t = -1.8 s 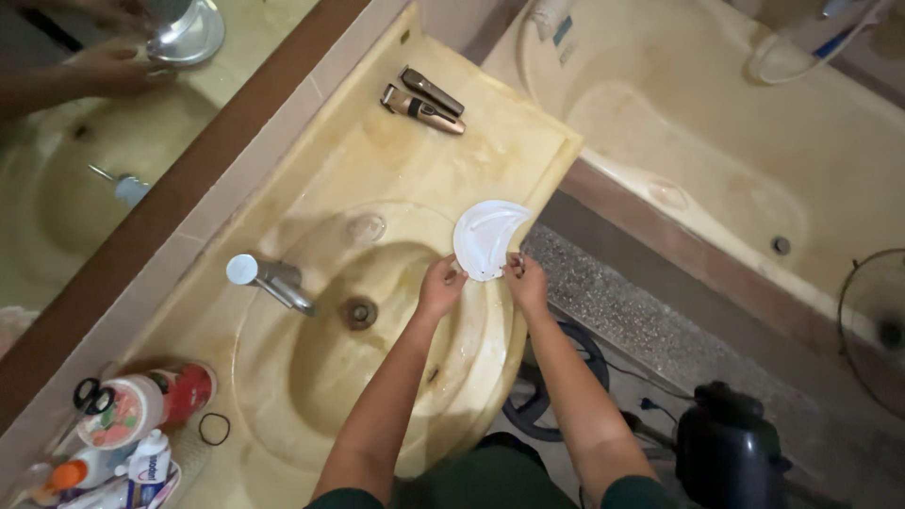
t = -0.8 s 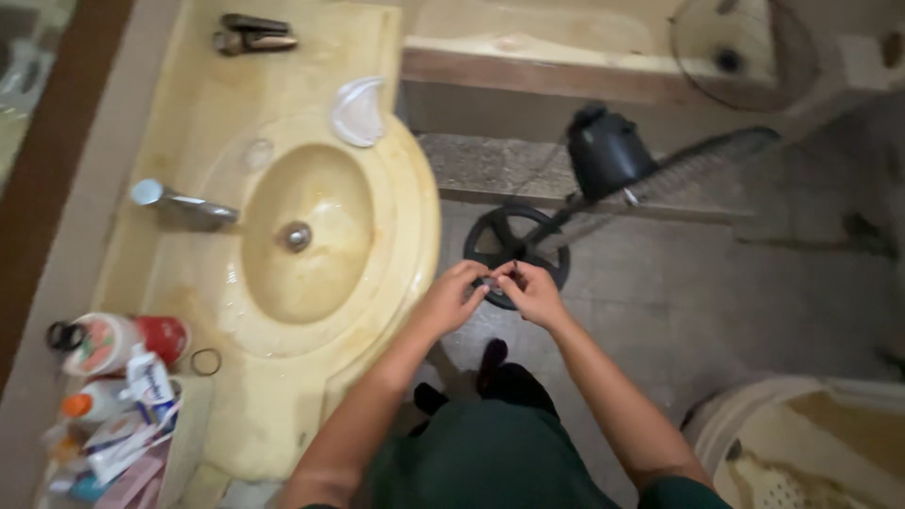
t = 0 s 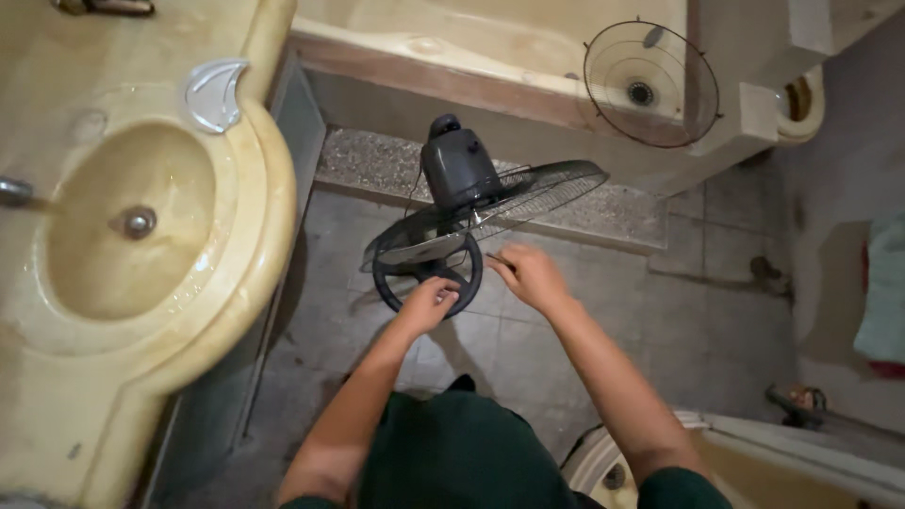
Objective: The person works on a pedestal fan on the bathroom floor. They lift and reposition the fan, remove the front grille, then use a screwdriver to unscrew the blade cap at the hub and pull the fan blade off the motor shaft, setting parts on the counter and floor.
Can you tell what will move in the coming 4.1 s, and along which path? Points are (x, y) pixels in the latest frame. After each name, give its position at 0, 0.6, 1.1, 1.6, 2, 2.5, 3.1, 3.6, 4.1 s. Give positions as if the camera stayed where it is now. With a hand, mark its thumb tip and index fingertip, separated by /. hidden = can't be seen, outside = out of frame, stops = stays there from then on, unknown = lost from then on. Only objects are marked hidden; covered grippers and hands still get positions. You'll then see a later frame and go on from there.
yellow-handled screwdriver: (501, 260) (495, 224) (515, 233) (521, 261) (504, 261) (498, 258) (501, 253) (499, 243) (492, 229)
metal fan blade with hub: (421, 250) (434, 246) (447, 237) (453, 234) (456, 236) (448, 238) (449, 234) (434, 239) (432, 237)
left hand: (461, 293)/(462, 284) (458, 269)/(456, 271) (466, 235)/(460, 213) (480, 231)/(480, 216) (475, 233)/(476, 220) (474, 230)/(473, 221) (474, 231)/(474, 223) (479, 218)/(479, 209) (479, 212)/(478, 205)
right hand: (490, 266)/(498, 262) (489, 224)/(493, 220) (500, 234)/(501, 217) (512, 270)/(511, 244) (509, 270)/(497, 248) (501, 266)/(491, 245) (501, 257)/(489, 240) (501, 241)/(485, 226) (495, 241)/(487, 217)

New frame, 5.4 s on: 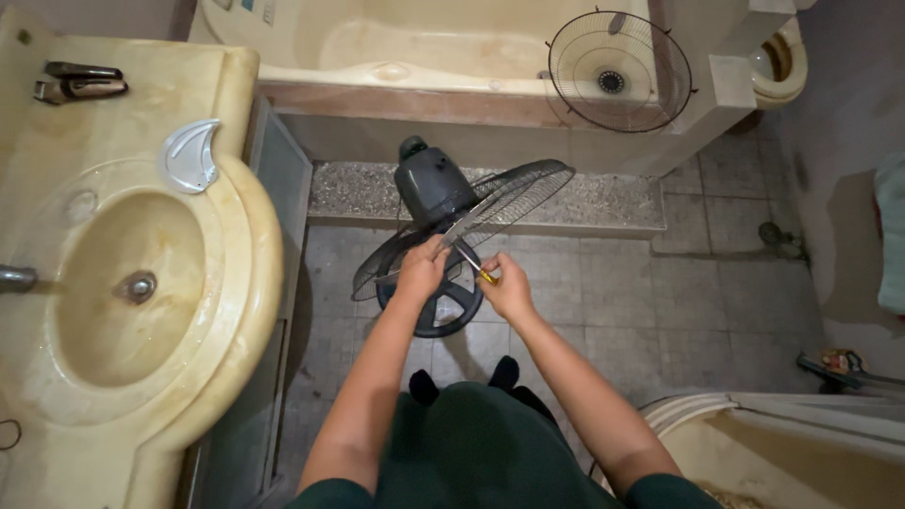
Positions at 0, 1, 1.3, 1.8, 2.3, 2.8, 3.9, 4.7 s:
metal fan blade with hub: (428, 249) (427, 247) (426, 247) (425, 247) (426, 247) (420, 250) (447, 231) (440, 233)
right hand: (472, 269)/(485, 262) (469, 272)/(484, 264) (467, 274)/(469, 279) (464, 278)/(473, 282) (480, 267)/(467, 282) (462, 272)/(470, 277) (456, 274)/(463, 278) (457, 273)/(468, 270)

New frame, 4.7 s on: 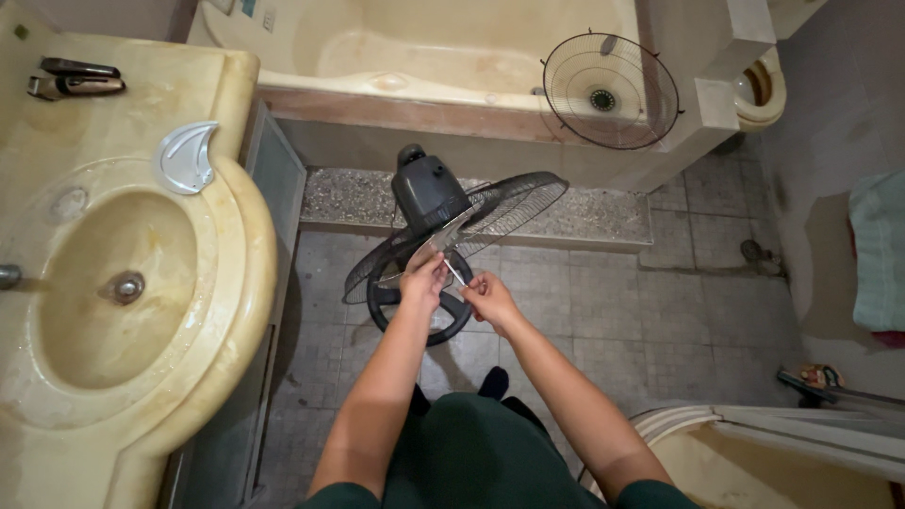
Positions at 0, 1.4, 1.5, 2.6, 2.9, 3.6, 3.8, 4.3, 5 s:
yellow-handled screwdriver: (462, 281) (443, 282) (436, 290) outside outside (63, 479) (62, 488) (54, 490) (93, 436)
metal fan blade with hub: (437, 242) (408, 268) stops
small metal screw: hidden (420, 290) (415, 297) outside outside hidden hidden hidden hidden
left hand: (446, 244)/(433, 231) (418, 294)/(402, 272) (412, 301)/(395, 280) outside outside outside/(73, 498) outside/(81, 498) (100, 507)/(91, 503) (96, 491)/(86, 489)
right hand: (452, 282)/(463, 279) (430, 286)/(425, 285) (421, 295)/(416, 292) outside outside (69, 493)/(62, 491) (70, 499)/(62, 498) (66, 502)/(59, 502) (92, 455)/(101, 448)

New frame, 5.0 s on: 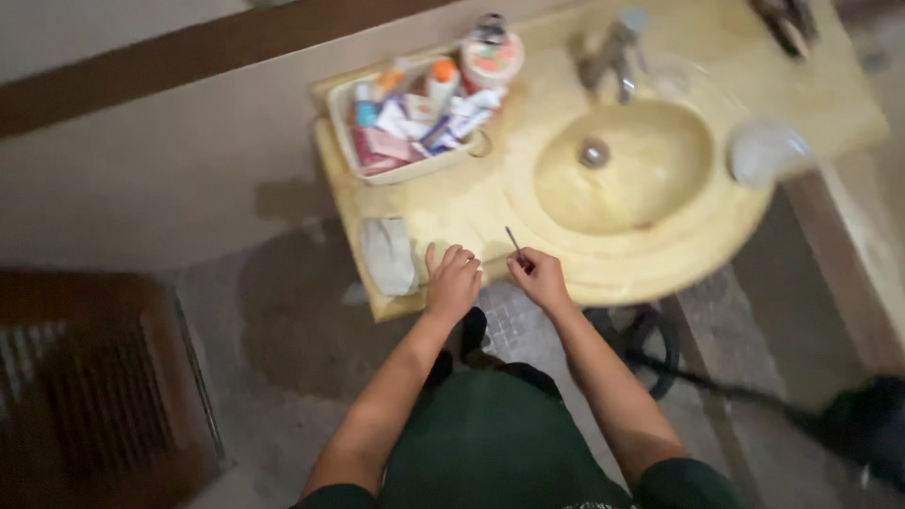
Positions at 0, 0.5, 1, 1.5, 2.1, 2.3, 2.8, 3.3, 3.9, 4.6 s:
yellow-handled screwdriver: (519, 250) (681, 434) outside outside outside outside outside outside outside outside
metal fan blade with hub: (749, 426) (749, 426) (749, 426) (749, 426) (787, 443) (798, 452) (803, 458) (808, 460) (800, 453) (809, 457)
left hand: (480, 275)/(479, 266) (602, 399)/(611, 394) (708, 489)/(721, 486) outside/(750, 500) (834, 482)/(831, 458) (841, 488)/(837, 471) (851, 506)/(872, 503) (859, 508)/outside (850, 501)/(867, 497) (865, 506)/(875, 500)
right hand: (506, 259)/(509, 258) (667, 424)/(665, 424) outside outside outside outside outside outside outside outside

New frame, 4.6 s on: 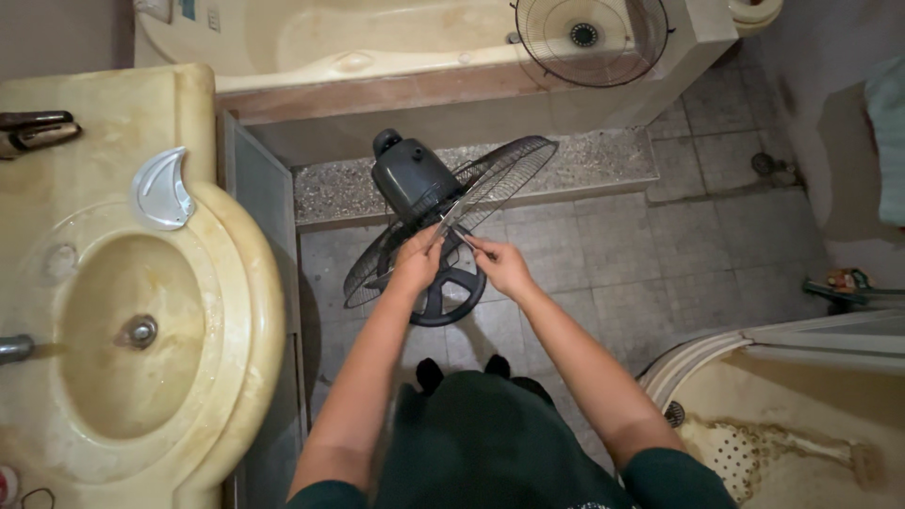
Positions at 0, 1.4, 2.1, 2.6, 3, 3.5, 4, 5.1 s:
yellow-handled screwdriver: (472, 246) (477, 262) (480, 275) (478, 268) (484, 276) (481, 269) (475, 264) (467, 264)
right hand: (461, 241)/(452, 223) (459, 264)/(466, 274) (469, 268)/(466, 275) (462, 267)/(478, 272) (471, 266)/(472, 275) (469, 262)/(483, 258) (469, 262)/(471, 267) (456, 262)/(464, 265)

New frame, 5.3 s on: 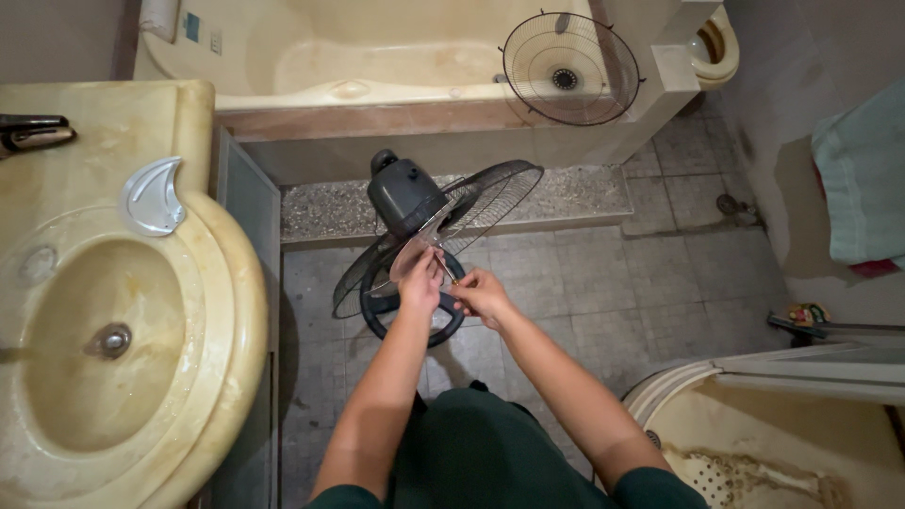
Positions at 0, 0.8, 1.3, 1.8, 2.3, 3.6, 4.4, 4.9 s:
yellow-handled screwdriver: (454, 280) (453, 255) (443, 265) (412, 331) (254, 456) outside outside (124, 490)
metal fan blade with hub: (417, 247) (408, 256) (402, 282) (386, 285) (386, 285) hidden hidden hidden
small metal screw: hidden hidden hidden (391, 344) (239, 475) outside hidden hidden
left hand: (433, 234)/(429, 229) (434, 246)/(436, 242) (429, 285)/(417, 271) (392, 344)/(377, 328) (249, 469)/(228, 454) outside outside outside
right hand: (439, 281)/(453, 278) (440, 259)/(432, 229) (434, 275)/(423, 235) (401, 341)/(394, 337) (244, 473)/(232, 474) outside outside outside

